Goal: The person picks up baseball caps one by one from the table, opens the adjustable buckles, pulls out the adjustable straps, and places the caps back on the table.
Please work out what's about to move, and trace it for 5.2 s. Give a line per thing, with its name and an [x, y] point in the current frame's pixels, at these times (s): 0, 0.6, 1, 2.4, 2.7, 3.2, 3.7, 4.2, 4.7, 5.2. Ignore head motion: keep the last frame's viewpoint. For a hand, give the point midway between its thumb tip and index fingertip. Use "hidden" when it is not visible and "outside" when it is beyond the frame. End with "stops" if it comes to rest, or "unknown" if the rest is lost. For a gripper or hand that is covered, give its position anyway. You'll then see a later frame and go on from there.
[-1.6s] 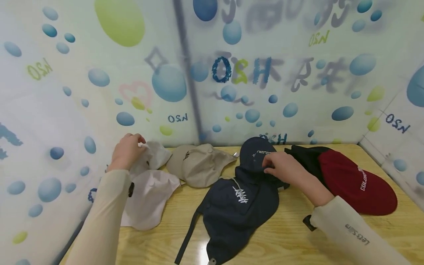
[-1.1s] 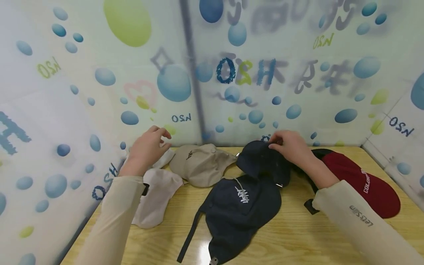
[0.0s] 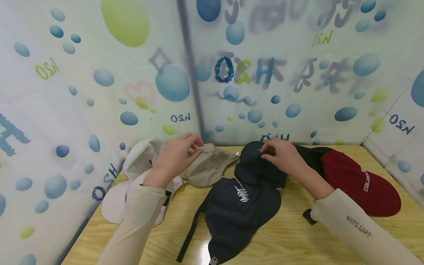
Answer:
black baseball cap: [312, 158] [307, 169] [307, 165] [270, 152] [264, 163] [262, 169] [263, 167] [261, 168] [256, 150] [258, 148]
left hand: [199, 150] [198, 153] [198, 153] [206, 145] [210, 146] [234, 179] [248, 185] [244, 183] [238, 173] [238, 171]
right hand: [259, 155] [287, 151] [300, 148] [277, 119] [264, 130] [252, 141] [256, 137] [257, 138] [256, 157] [247, 169]

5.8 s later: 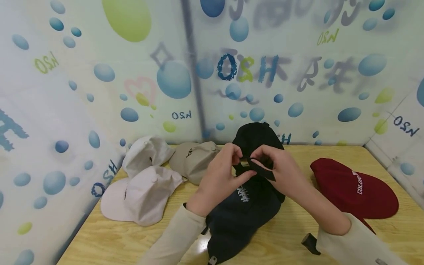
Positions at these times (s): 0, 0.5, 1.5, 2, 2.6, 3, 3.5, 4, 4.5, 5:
right hand: [248, 164] [244, 162] [245, 166] [244, 166] [246, 166] [248, 167] [239, 170] stops

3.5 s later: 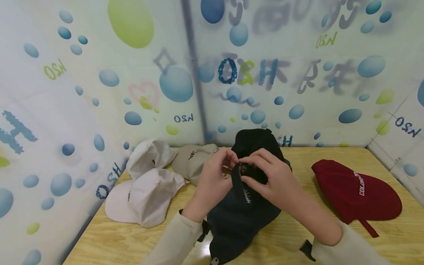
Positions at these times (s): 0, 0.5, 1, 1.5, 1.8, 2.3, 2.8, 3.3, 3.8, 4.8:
black baseball cap: [259, 147] [260, 150] [259, 150] [259, 150] [259, 150] [258, 151] [259, 152] [256, 154] [256, 155] [250, 178]
left hand: [237, 166] [242, 172] [239, 169] [236, 167] [235, 168] [232, 164] [239, 168] [230, 167] [235, 172] [216, 164]
right hand: [239, 170] [242, 170] [241, 170] [241, 171] [245, 173] [249, 172] [246, 173] [252, 173] [252, 176] [262, 144]

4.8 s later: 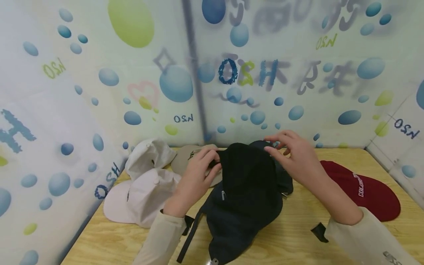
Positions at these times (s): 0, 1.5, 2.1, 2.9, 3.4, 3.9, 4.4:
black baseball cap: [250, 178] [287, 157] [318, 125] [334, 157] [346, 164] stops
dark red baseball cap: [361, 190] [361, 190] [361, 190] [361, 190] [361, 190] [372, 201] [380, 199]
left hand: [217, 164] [204, 176] [213, 177] [219, 181] [220, 182] [222, 184] [223, 186]
right hand: [262, 144] [312, 117] [344, 88] [332, 130] [304, 172] [308, 185] [321, 184]

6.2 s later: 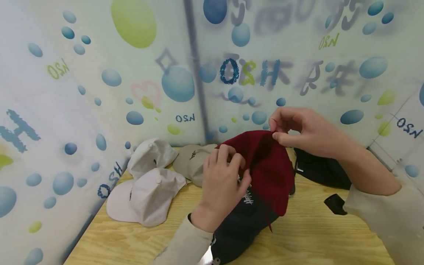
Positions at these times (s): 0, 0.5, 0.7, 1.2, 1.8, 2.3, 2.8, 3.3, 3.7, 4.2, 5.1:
dark red baseball cap: [264, 167] [260, 172] [257, 168] [257, 157] [257, 151] [252, 151] [254, 150] [256, 150] [253, 155] [252, 155] [264, 177]
left hand: [242, 167] [231, 168] [231, 165] [229, 164] [239, 167] [241, 170] [243, 170] [241, 170] [229, 170] [235, 176] [224, 177]
right hand: [270, 134] [261, 149] [254, 170] [245, 183] [251, 171] [249, 169] [246, 171] [247, 172] [248, 175] [252, 175] [268, 153]

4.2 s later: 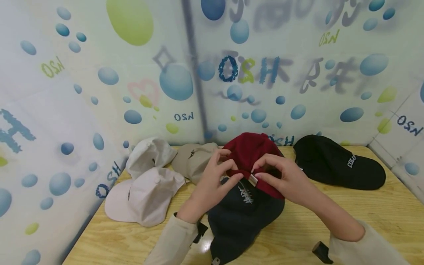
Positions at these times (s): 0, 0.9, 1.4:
dark red baseball cap: [252, 155] [263, 177] [297, 176]
left hand: [234, 176] [223, 177] [228, 184]
right hand: [251, 174] [268, 152] [302, 142]

